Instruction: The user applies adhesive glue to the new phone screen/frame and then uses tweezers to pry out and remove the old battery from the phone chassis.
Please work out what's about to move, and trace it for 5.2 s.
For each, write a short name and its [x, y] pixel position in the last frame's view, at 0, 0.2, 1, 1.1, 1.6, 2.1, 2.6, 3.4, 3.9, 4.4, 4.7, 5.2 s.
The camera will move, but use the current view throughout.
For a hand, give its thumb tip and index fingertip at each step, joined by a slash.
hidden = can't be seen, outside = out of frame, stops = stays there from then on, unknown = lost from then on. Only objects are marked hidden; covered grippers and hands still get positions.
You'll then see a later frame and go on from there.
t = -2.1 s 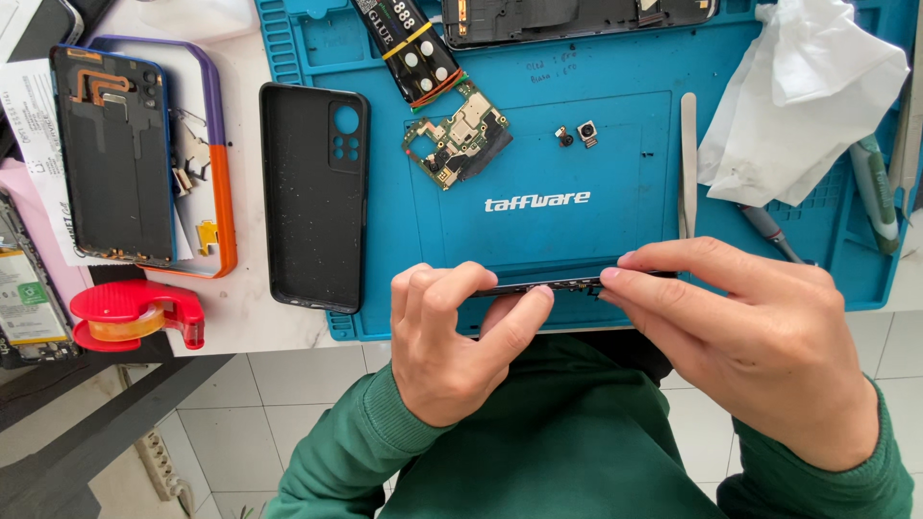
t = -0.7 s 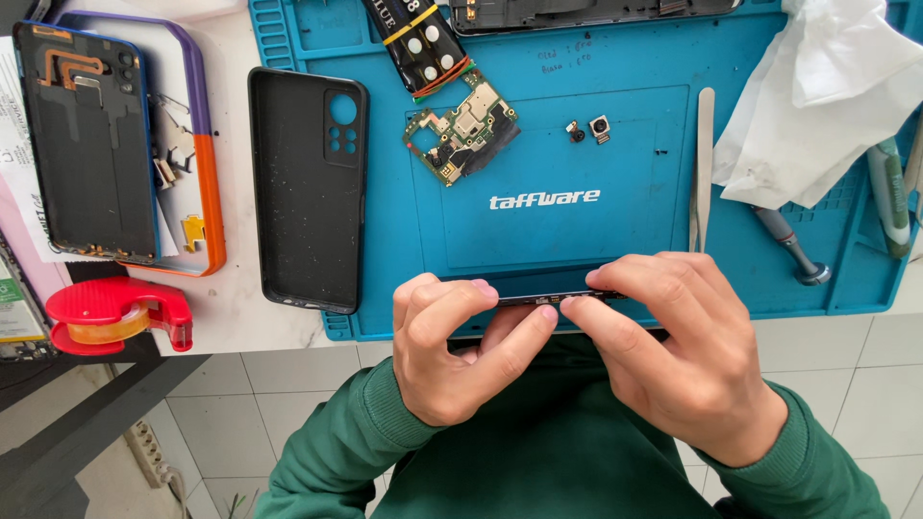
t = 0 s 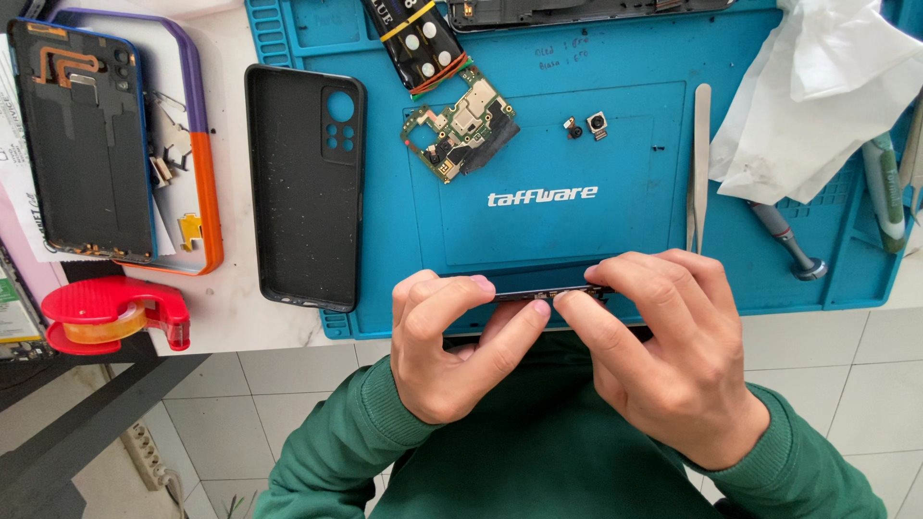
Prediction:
black phone chassis with battery: [557, 287] [556, 287] [556, 285] [558, 284] [561, 284] [556, 284] [557, 281] [557, 281] [564, 278] [561, 237] [569, 241] [584, 248]
silver metal tweezers: [699, 167] [699, 167] [699, 167] [699, 167] [699, 167] [699, 167] [699, 167] [699, 167] [699, 165] [792, 159] [773, 170] [605, 237]
left hand: [521, 298]/[538, 309] [522, 296]/[540, 303] [529, 293]/[552, 300] [534, 296]/[550, 294] [527, 295]/[540, 300] [528, 297]/[539, 300] [527, 301]/[535, 299] [519, 295]/[530, 300] [505, 284]/[534, 290] [513, 239]/[507, 186] [519, 242]/[510, 214] [570, 303]/[512, 206]
right hand: [587, 308]/[568, 298] [588, 304]/[564, 299] [582, 304]/[593, 304] [583, 306]/[597, 304] [654, 300]/[653, 286] [574, 291]/[579, 298] [574, 294]/[575, 294] [660, 310]/[629, 287] [683, 207]/[712, 188] [763, 243]/[790, 174] [770, 247]/[767, 187] [654, 301]/[619, 245]

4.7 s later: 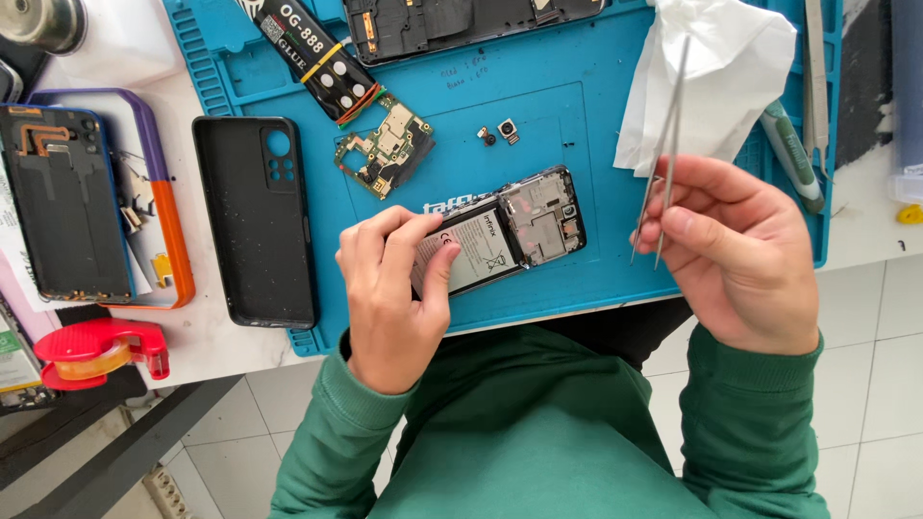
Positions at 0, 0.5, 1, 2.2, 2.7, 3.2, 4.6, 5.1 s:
silver metal tweezers: [666, 151] [522, 231] [462, 261] [382, 252] [435, 263] [412, 263] [475, 284] [480, 307]
left hand: [449, 245]/[435, 220] [480, 291]/[422, 211] [474, 274]/[464, 250] [392, 259]/[377, 240] [444, 273]/[431, 251] [422, 274]/[403, 249] [466, 292]/[433, 276] [497, 313]/[489, 305]
right hand: [669, 221]/[660, 167] [564, 283]/[532, 236] [552, 290]/[539, 278] [608, 262]/[611, 308] [543, 290]/[538, 294] [668, 222]/[731, 170] [580, 307]/[589, 300] [593, 373]/[599, 288]

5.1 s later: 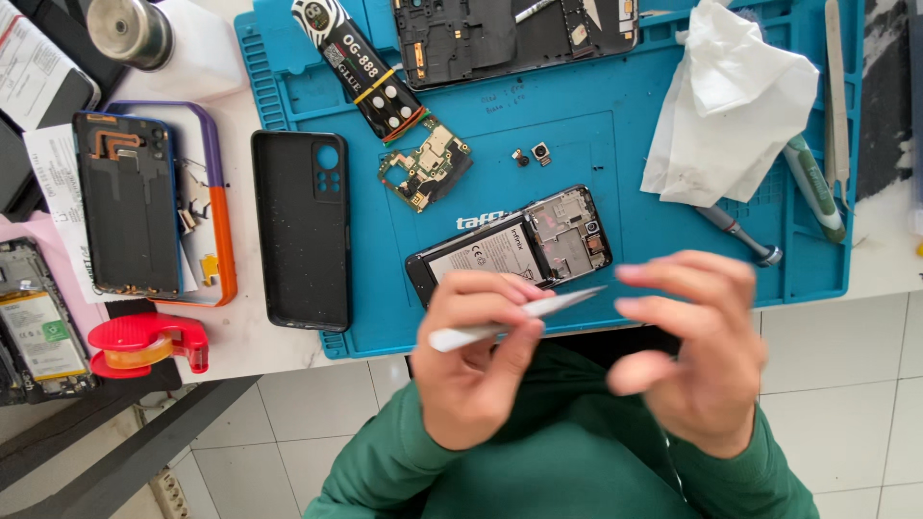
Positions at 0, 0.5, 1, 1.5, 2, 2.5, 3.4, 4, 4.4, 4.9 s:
black phone chassis with battery: [508, 251] [511, 252] [522, 279] [531, 282] [531, 278] [523, 280] stops
silver metal tweezers: [516, 316] [726, 239] [802, 243] [726, 334] [683, 305] [683, 303] [674, 317] stops
left hand: [530, 322]/[525, 314] [509, 298]/[449, 226] [507, 293]/[493, 276] [535, 294]/[522, 273] [533, 292]/[520, 277] [518, 296]/[526, 299] [520, 311]/[527, 304] stops
right hand: [620, 384]/[626, 304] [657, 268]/[670, 246] [762, 250]/[791, 222] [617, 316]/[650, 304] [593, 304]/[620, 290] [594, 302]/[614, 290] [585, 314]/[611, 303] stops

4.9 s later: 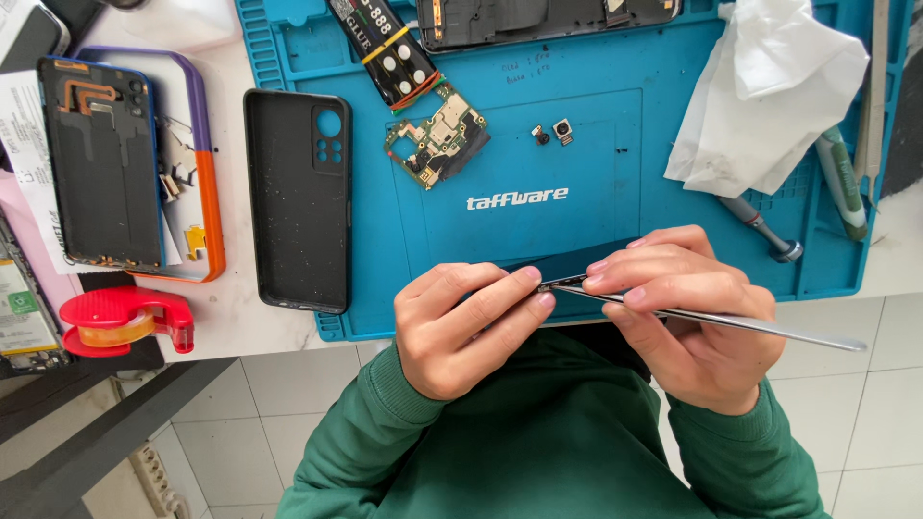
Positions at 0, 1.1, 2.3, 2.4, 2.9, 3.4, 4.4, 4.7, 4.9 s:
silver metal tweezers: [707, 316] [728, 316] [759, 308] [769, 302] [758, 324] [753, 327] [760, 319] [766, 317] [767, 314]
left hand: [538, 306]/[546, 298] [545, 306]/[553, 300] [541, 289]/[576, 292] [550, 289]/[574, 292] [553, 285]/[577, 287] [550, 285]/[577, 288] [547, 283]/[581, 285] stops
right hand: [610, 303]/[635, 300] [623, 306]/[648, 298] [662, 306]/[690, 289] [680, 303]/[718, 282] [655, 309]/[678, 299] [647, 309]/[670, 301] [657, 303]/[683, 294] [658, 298]/[688, 294] [662, 300]/[692, 291]

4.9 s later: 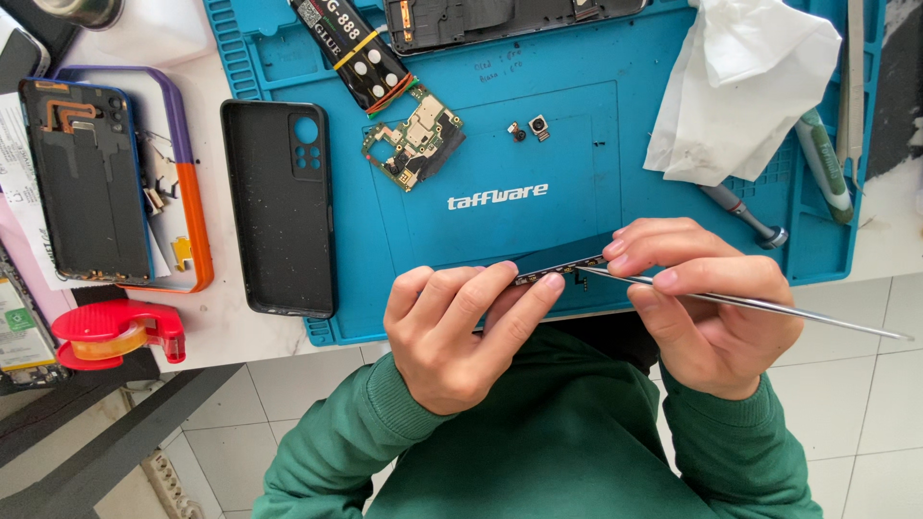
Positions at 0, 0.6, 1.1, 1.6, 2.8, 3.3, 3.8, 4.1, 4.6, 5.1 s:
silver metal tweezers: [743, 303] [770, 293] [755, 300] [772, 292] [761, 297] [758, 295] [750, 294] [751, 292] [742, 296] [738, 294]
left hand: [521, 283]/[557, 278] [523, 279]/[549, 287] [527, 296]/[537, 294] [522, 280]/[580, 283] [524, 283]/[578, 279] [528, 279]/[565, 281] [530, 277]/[561, 278] [527, 281]/[553, 281] [523, 283]/[547, 282] [525, 284]/[544, 281]
right hand: [640, 292]/[668, 282] [670, 290]/[703, 277] [655, 294]/[681, 284] [674, 289]/[705, 275] [659, 291]/[685, 280] [655, 291]/[683, 277] [648, 291]/[675, 277] [645, 290]/[673, 278] [640, 291]/[664, 281] [636, 291]/[662, 279]

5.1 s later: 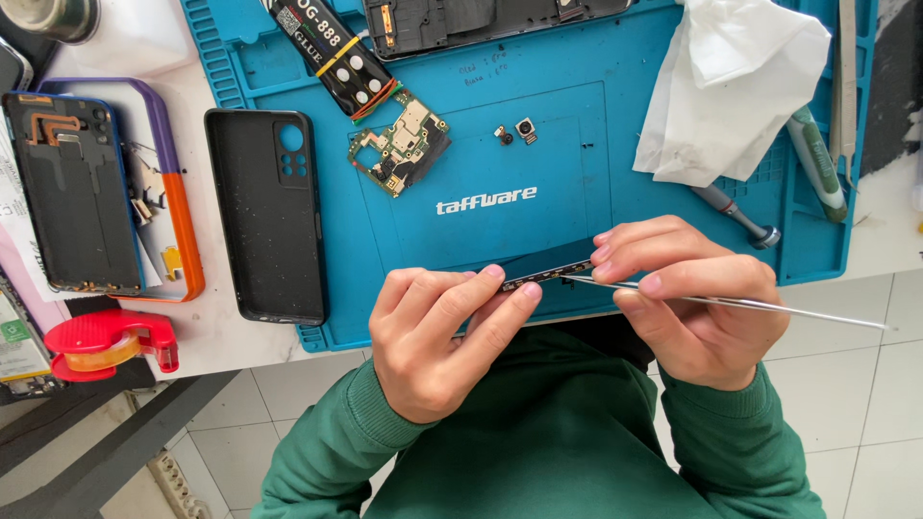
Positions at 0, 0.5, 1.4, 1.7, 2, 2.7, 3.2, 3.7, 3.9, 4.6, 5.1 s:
silver metal tweezers: [723, 301] [726, 299] [706, 307] [702, 308] [706, 308] [701, 314] [692, 313] [687, 314] [685, 313] [679, 318] [746, 276]
left hand: [512, 292]/[529, 290] [508, 293]/[526, 289] [514, 294]/[517, 292] [513, 290]/[527, 293] [513, 288]/[532, 290] [515, 298]/[523, 300] [515, 297]/[520, 299] [514, 296]/[517, 299] [514, 296]/[517, 299] [517, 292]/[482, 320] [534, 280]/[534, 269]
right hand: [621, 298]/[647, 286] [628, 294]/[655, 285] [608, 302]/[638, 289] [604, 301]/[631, 290] [606, 300]/[638, 291] [599, 308]/[628, 295] [594, 308]/[621, 292] [589, 306]/[617, 293] [589, 305]/[613, 291] [581, 309]/[610, 298] [671, 293]/[705, 260]

